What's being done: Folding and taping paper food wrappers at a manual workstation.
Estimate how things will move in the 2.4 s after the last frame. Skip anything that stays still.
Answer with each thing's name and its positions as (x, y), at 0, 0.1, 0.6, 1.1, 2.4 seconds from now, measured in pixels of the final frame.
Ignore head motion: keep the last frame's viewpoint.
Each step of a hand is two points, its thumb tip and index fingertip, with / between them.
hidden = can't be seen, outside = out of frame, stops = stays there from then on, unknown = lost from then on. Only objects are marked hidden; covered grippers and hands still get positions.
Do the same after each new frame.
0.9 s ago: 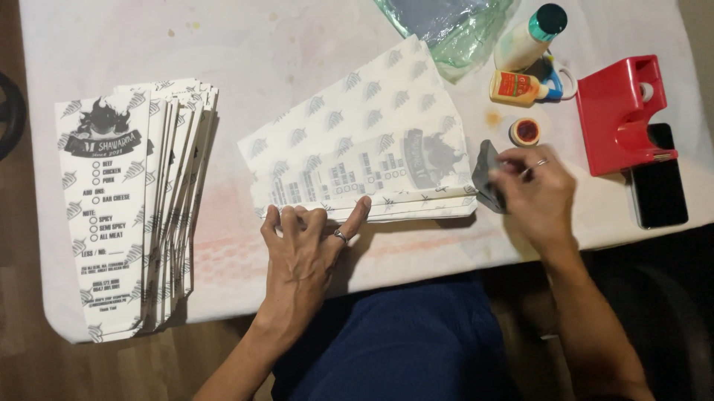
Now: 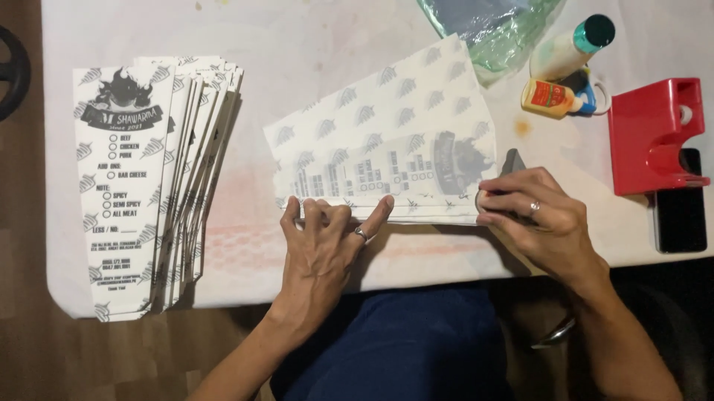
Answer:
small round jar with orange-red center: (486, 200) (464, 203) (470, 204) (381, 209) (332, 202)
left hand: (325, 239)/(387, 199) (324, 241)/(387, 200) (333, 240)/(388, 200) (370, 241)/(339, 198) (368, 233)/(353, 194)
right hand: (475, 217)/(483, 203) (455, 218)/(460, 204) (460, 215)/(467, 208) (375, 223)/(371, 198) (331, 223)/(336, 160)

